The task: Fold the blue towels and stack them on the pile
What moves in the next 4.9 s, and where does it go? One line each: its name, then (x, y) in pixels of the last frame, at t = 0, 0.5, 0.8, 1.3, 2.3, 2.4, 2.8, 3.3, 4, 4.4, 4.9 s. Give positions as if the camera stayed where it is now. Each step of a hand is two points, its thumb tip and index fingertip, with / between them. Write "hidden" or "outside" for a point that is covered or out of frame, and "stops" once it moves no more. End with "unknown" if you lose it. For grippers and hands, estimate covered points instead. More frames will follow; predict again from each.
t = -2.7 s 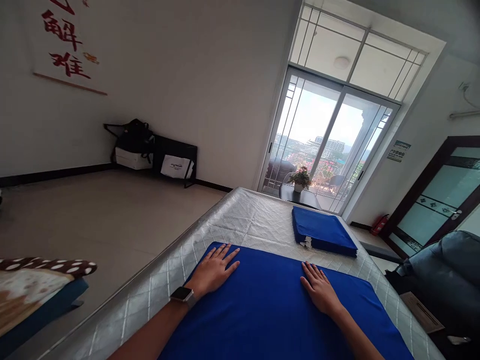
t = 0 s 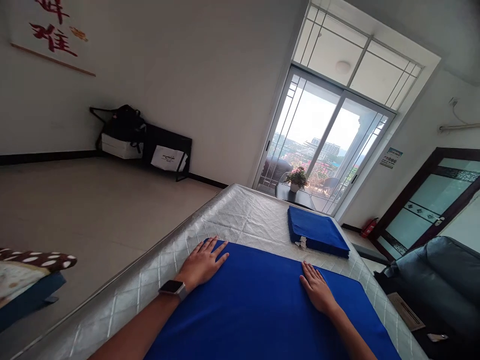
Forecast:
right hand: (301, 277)/(302, 263) (346, 290)/(346, 279) (348, 290)/(347, 283) (264, 285)/(269, 266) (334, 325)/(337, 306) (356, 335)/(355, 316) (371, 336)/(371, 320) (236, 274)/(243, 259) (315, 282)/(317, 268) (356, 287)/(354, 280) unknown

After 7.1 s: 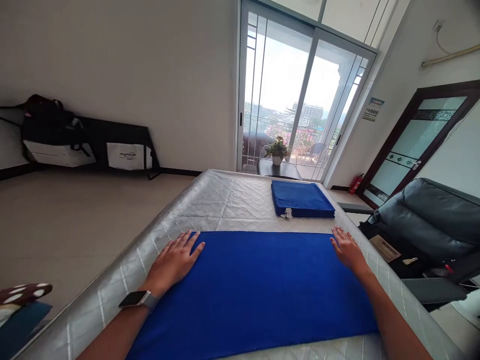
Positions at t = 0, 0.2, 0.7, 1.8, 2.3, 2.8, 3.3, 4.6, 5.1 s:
right hand: (330, 240)/(330, 229) (284, 254)/(281, 237) (218, 261)/(225, 241) (339, 245)/(341, 237) (249, 268)/(253, 245) (238, 275)/(248, 251) (339, 259)/(339, 248) (176, 327)/(195, 281) (305, 286)/(309, 264)

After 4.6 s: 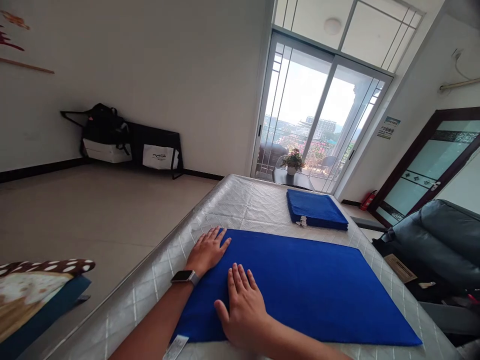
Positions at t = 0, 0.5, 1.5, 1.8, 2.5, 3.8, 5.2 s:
right hand: (216, 303)/(228, 268) (320, 290)/(323, 270) (327, 272)/(325, 259) (274, 255)/(275, 241) (351, 254)/(351, 247) (280, 254)/(278, 239) (356, 251)/(350, 247)

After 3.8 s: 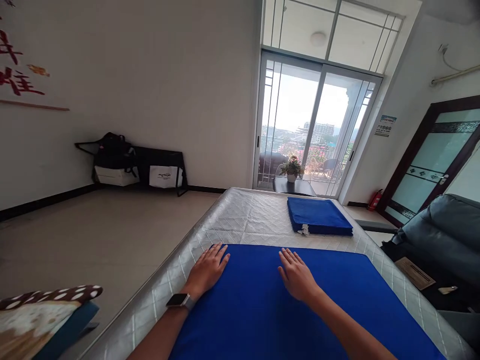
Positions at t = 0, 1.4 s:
right hand: (281, 267)/(279, 252) (363, 257)/(357, 254)

